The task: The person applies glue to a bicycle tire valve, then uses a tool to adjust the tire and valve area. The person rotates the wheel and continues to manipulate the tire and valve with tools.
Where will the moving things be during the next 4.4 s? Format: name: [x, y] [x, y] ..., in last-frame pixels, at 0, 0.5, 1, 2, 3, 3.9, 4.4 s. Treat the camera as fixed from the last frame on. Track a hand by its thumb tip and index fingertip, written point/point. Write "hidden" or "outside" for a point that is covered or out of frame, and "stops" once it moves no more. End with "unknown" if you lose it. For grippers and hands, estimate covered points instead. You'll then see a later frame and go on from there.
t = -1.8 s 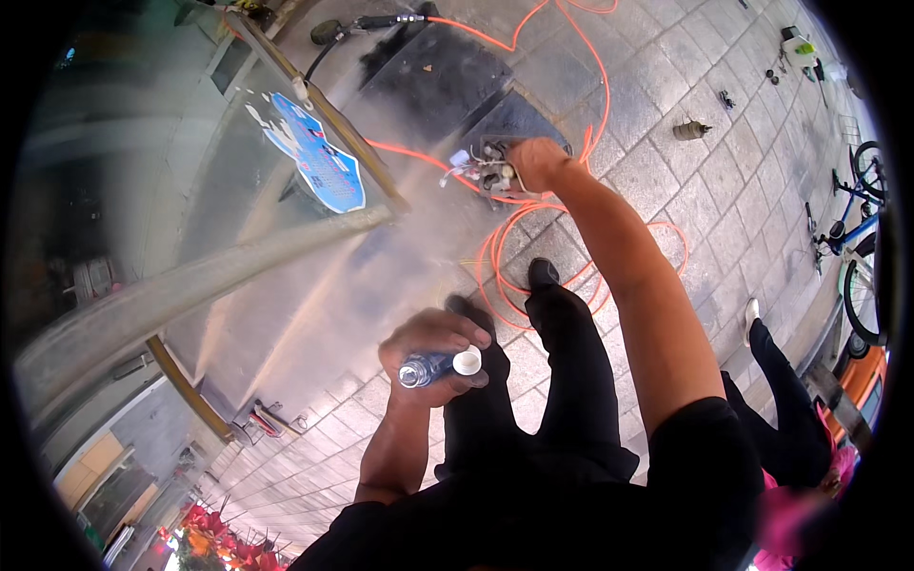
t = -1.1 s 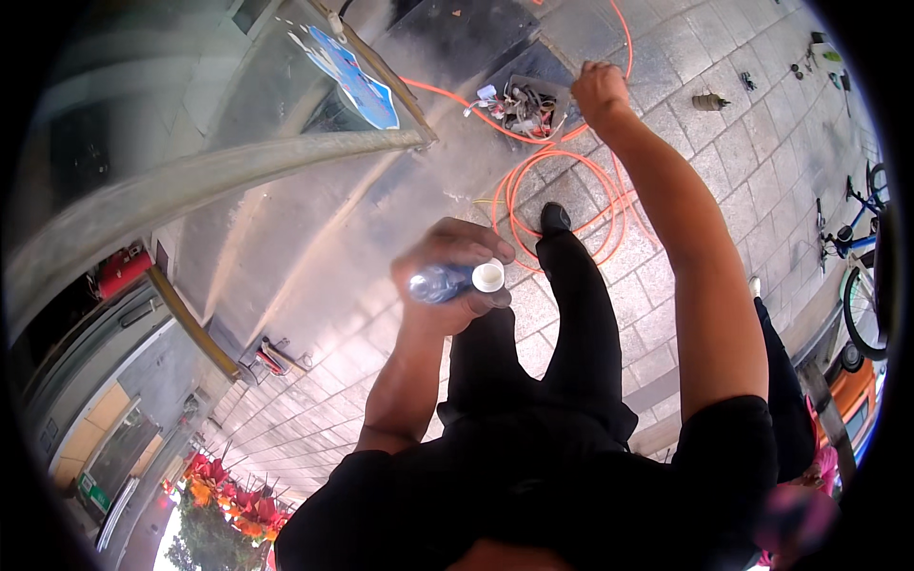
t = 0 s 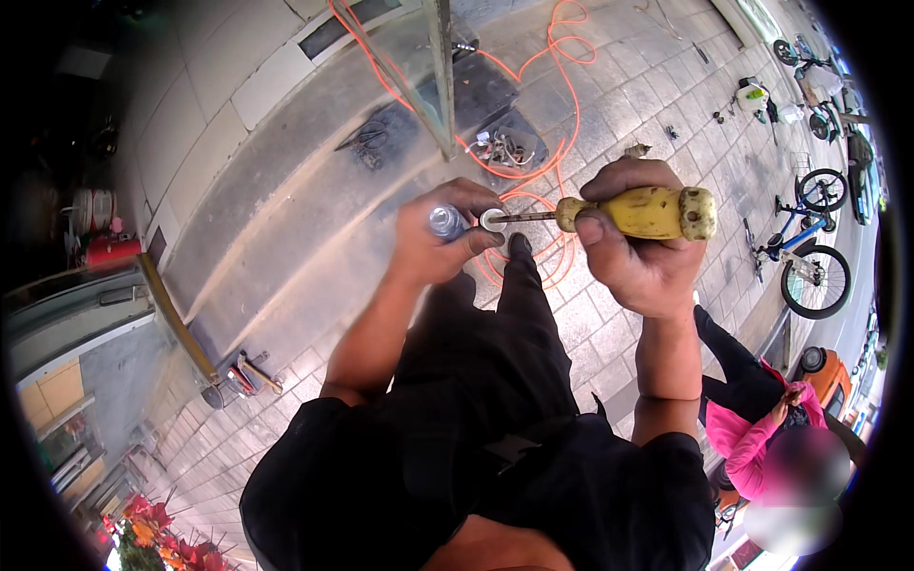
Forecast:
small blue glue bottle: [447, 223] [460, 226] [449, 224] [465, 232] [513, 238] [530, 258] [582, 282]
white bottle nozzle: [493, 220] [506, 224] [496, 221] [516, 231] [544, 225] [559, 253] [606, 281]
yellow-handled screwdriver: [617, 214] [589, 223] [636, 204] [542, 223] [580, 247] [606, 287] [636, 310]
left hand: [499, 246]/[491, 206] [513, 246]/[505, 207] [503, 246]/[495, 205] [521, 256]/[523, 215] [534, 258]/[539, 216] [542, 281]/[552, 245] [598, 299]/[609, 273]
right hand: [577, 226]/[593, 193] [557, 246]/[559, 212] [590, 215]/[612, 180] [543, 220]/[516, 225] [525, 267]/[543, 224] [532, 290]/[555, 258] [591, 303]/[620, 265]

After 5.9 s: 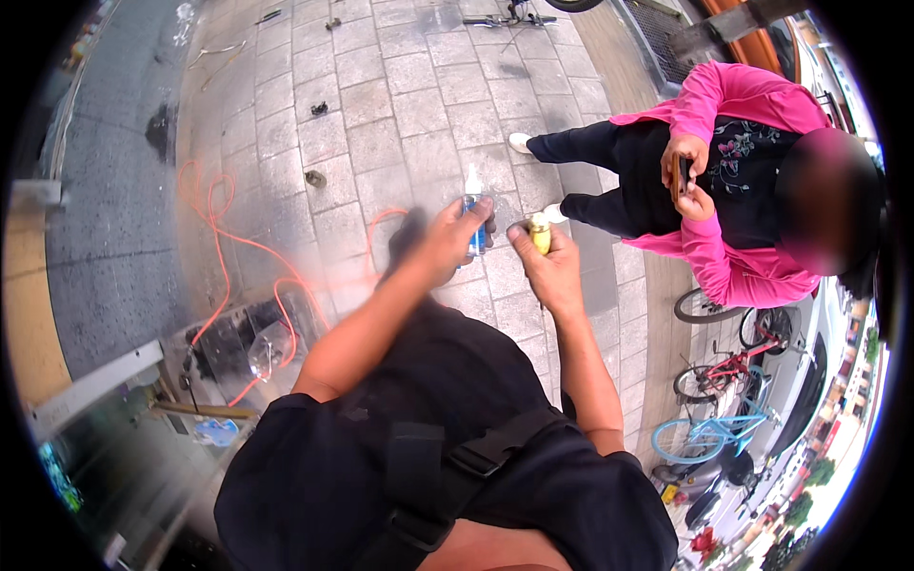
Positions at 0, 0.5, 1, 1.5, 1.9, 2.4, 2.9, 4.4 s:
small blue glue bottle: [474, 224] [493, 163] [497, 155] [500, 159] [502, 163] [491, 182] [471, 203] [473, 206]
white bottle nozzle: [473, 183] [499, 142] [504, 137] [506, 141] [508, 145] [498, 162] [478, 181] [495, 214]
yellow-handled screwdriver: [540, 236] [504, 164] [505, 147] [508, 151] [509, 158] [494, 187] [465, 222] [495, 224]
left hand: [490, 203]/[488, 219] [501, 118]/[504, 149] [503, 109]/[503, 137] [506, 112]/[506, 141] [507, 119]/[506, 149] [493, 146]/[490, 173] [462, 177]/[466, 201] [453, 214]/[457, 183]
right hand: [509, 233]/[512, 229] [485, 157]/[484, 170] [485, 142]/[487, 161] [490, 145]/[492, 165] [490, 151]/[492, 173] [476, 181]/[477, 200] [447, 215]/[449, 230] [470, 220]/[478, 201]

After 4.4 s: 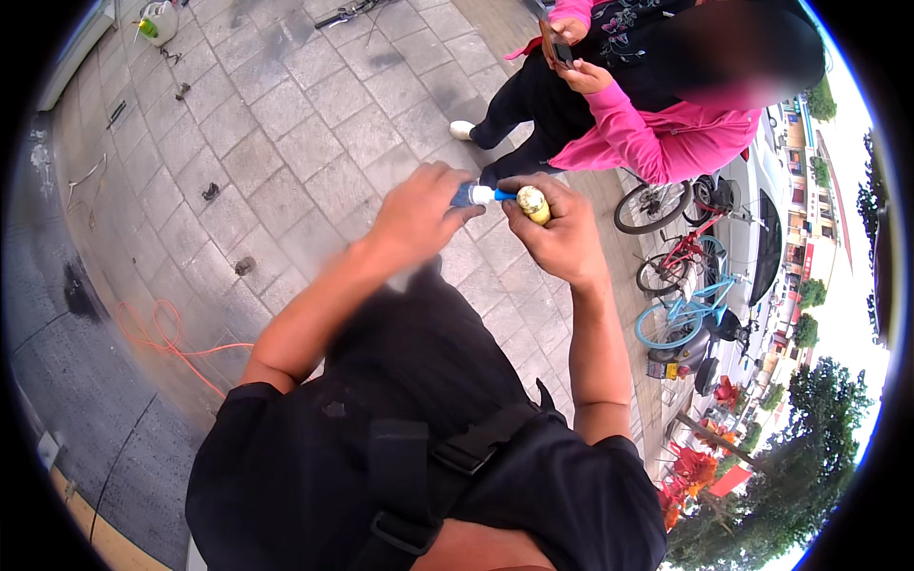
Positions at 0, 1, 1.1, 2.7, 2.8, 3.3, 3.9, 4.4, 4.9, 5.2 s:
small blue glue bottle: [460, 196] [490, 213] [492, 220] [514, 161] [513, 155] [527, 131] [568, 111] [568, 111] hidden hidden
white bottle nozzle: [483, 194] [513, 216] [515, 221] [516, 145] [513, 137] [510, 105] [562, 130] hidden hidden hidden
blue pointed bottle cap: [504, 196] hidden hidden [543, 137] [539, 129] [541, 97] [581, 136] [581, 136] hidden hidden
yellow-handled screwdriver: [534, 206] [555, 218] [557, 218] [555, 274] [551, 271] [557, 238] [516, 196] [469, 142] [388, 34] outside
left hand: [476, 212]/[469, 181] [497, 232]/[496, 200] [500, 237]/[499, 206] [523, 183]/[516, 162] [523, 176]/[513, 156] [540, 155]/[530, 131] [442, 143]/[429, 131] [235, 129]/[238, 132] [184, 129]/[188, 137] [197, 195]/[204, 202]
right hand: [509, 211]/[507, 191] [528, 224]/[535, 215] [526, 227]/[533, 216] [536, 262]/[534, 258] [532, 261]/[532, 257] [544, 233]/[543, 231] [508, 198]/[512, 198] [454, 145]/[463, 146] [395, 87]/[402, 89] outside

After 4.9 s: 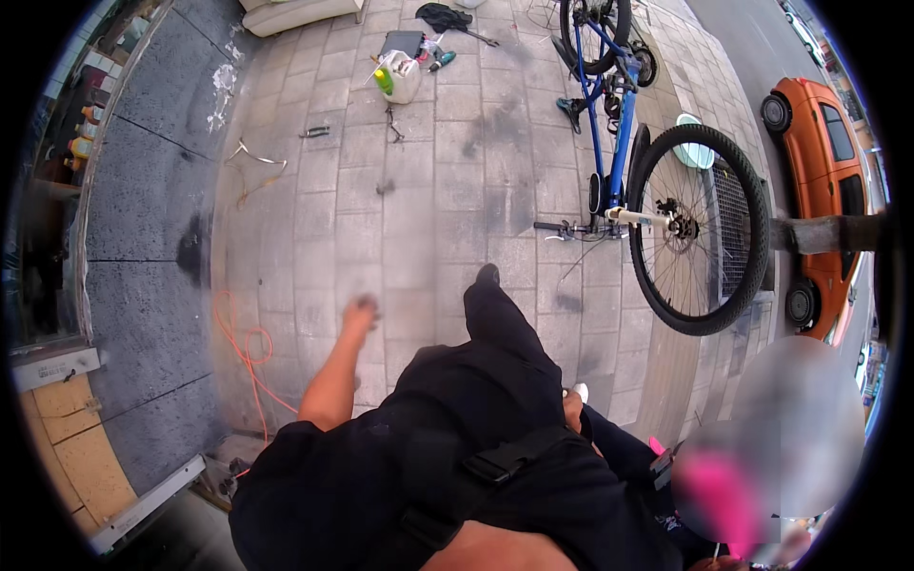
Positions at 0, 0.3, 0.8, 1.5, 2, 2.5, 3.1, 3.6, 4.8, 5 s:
yellow-handled screwdriver: [586, 353] [592, 269] [575, 132] [560, 31] outside outside hidden hidden outside outside
left hand: [372, 301]/[372, 303] [353, 353]/[356, 365] [394, 99]/[393, 109] outside outside outside [602, 11]/[601, 13] [587, 33]/[579, 35] [583, 31]/[577, 36] [578, 31]/[573, 38]
right hand: [557, 393]/[561, 394] [583, 273]/[583, 266] [566, 128]/[567, 125] [552, 26]/[553, 33] outside outside [498, 11]/[495, 15] [493, 29]/[493, 35] outside outside

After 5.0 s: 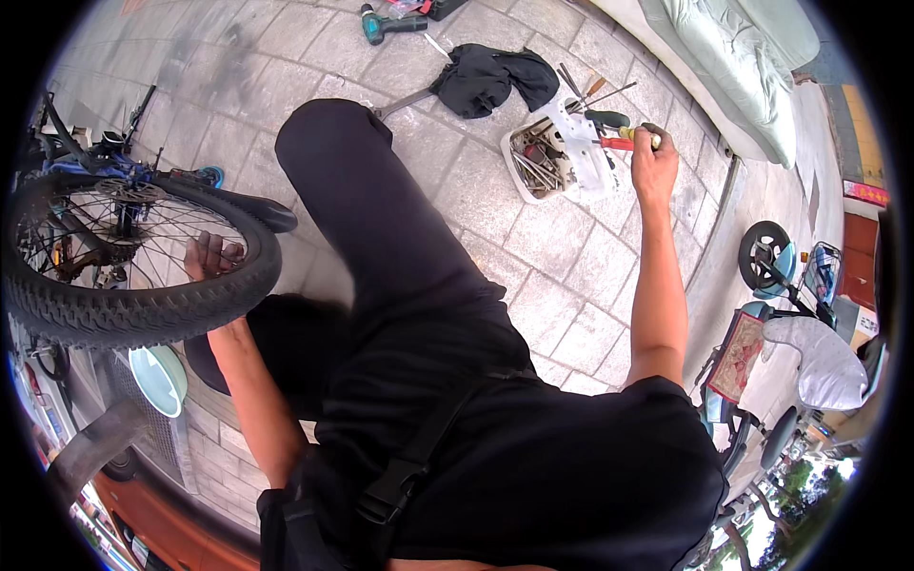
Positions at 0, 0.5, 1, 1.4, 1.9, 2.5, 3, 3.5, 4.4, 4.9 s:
yellow-handled screwdriver: [638, 136] [614, 129] [586, 123] stops
bicycle rear wheel with knobby black tire: [140, 254] [112, 242] [105, 263] [110, 271] [106, 276] [97, 279] [92, 281] [87, 279] [83, 282] [94, 279]
left hand: [186, 244]/[204, 237] [213, 251]/[223, 228] [202, 267]/[215, 249] [205, 262]/[216, 256] [204, 263]/[212, 250] [186, 268]/[208, 254] [198, 263]/[213, 253] [187, 279]/[207, 265] [183, 276]/[203, 264] [182, 275]/[198, 264]
right hand: [642, 130]/[644, 130] [593, 113]/[622, 101] [206, 251]/[225, 226] [215, 251]/[225, 240] [211, 258]/[233, 255] [202, 242]/[225, 251] [205, 263]/[226, 259] [177, 267]/[209, 279] [169, 271]/[202, 277] [189, 245]/[216, 249]

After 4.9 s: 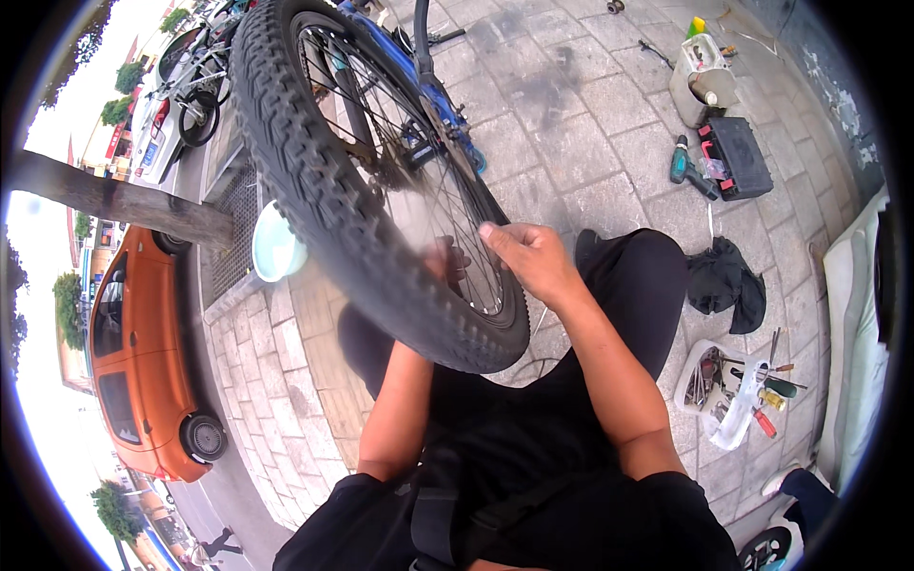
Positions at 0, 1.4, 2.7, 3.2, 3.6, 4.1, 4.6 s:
left hand: [439, 242]/[450, 241] [456, 251]/[465, 253] [453, 248]/[468, 250] [464, 252]/[472, 246] [459, 251]/[468, 248] [461, 247]/[463, 261] [470, 245]/[470, 251]
right hand: [481, 238]/[490, 256] [464, 246]/[470, 262] [459, 241]/[468, 262] [473, 250]/[477, 260] [470, 253]/[475, 265] [482, 262]/[480, 264] [487, 256]/[483, 251]

